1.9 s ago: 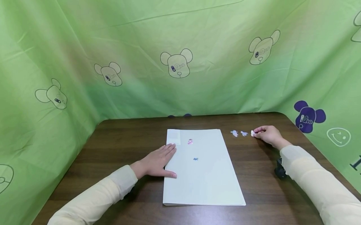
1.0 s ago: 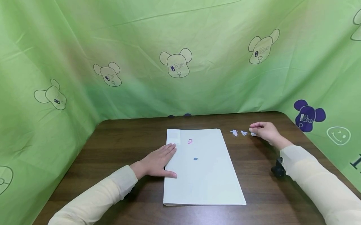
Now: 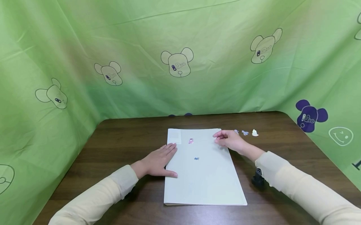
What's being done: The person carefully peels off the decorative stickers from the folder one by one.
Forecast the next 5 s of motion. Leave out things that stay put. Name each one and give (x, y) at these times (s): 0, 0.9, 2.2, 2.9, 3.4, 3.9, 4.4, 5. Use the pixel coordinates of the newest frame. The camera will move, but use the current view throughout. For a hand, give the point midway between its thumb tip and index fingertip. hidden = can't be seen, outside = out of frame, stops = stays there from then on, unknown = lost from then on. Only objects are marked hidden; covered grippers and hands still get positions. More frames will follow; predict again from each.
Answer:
right hand: (224, 139) (207, 156) (206, 161) (207, 160) stops

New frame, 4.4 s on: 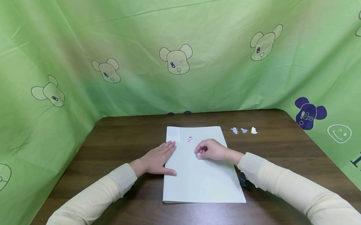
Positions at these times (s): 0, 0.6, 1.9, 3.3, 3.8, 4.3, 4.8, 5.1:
small blue sticker: (197, 155) (197, 155) (203, 147) (252, 129) (262, 130) stops
right hand: (207, 156) (207, 156) (213, 148) (262, 128) (271, 130) stops

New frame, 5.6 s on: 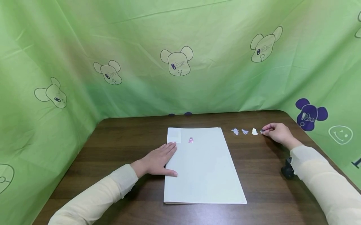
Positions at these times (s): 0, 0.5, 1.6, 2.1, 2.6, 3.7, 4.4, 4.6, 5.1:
right hand: (272, 131) (262, 128) (217, 134) (207, 138) (202, 139) (200, 141) (201, 141) stops

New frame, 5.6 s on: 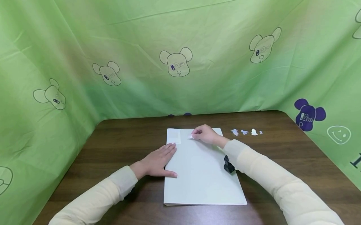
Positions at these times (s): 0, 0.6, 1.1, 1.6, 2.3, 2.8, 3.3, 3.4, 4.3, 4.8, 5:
pink sticker with white back: (192, 136) (202, 133) (211, 128) (225, 125) (251, 123) (268, 128) (268, 131) stops
right hand: (202, 136) (211, 134) (222, 129) (237, 125) (263, 124) (278, 128) (279, 131) stops

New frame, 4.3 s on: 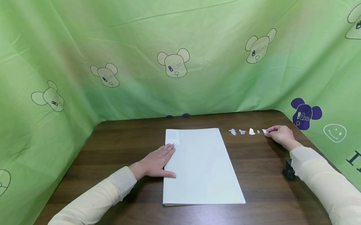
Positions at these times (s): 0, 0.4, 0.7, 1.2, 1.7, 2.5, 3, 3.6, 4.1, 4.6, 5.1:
right hand: (276, 134) (276, 133) (276, 132) (271, 128) (250, 130) (214, 152) (207, 162) unknown

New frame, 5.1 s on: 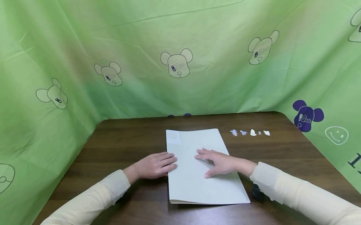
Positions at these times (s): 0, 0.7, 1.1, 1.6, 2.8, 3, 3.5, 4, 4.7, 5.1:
white folder: (201, 164) (202, 163) (202, 164) (202, 162) (198, 156) (198, 153) (200, 150) (206, 145) (204, 143) (204, 142)
left hand: (183, 169) (179, 152) (179, 152) (180, 154) (182, 134) (183, 131) (192, 127) (202, 127) (202, 131) (191, 133)
right hand: (209, 167) (202, 166) (202, 166) (201, 164) (191, 142) (190, 136) (190, 118) (207, 114) (224, 116) (231, 117)

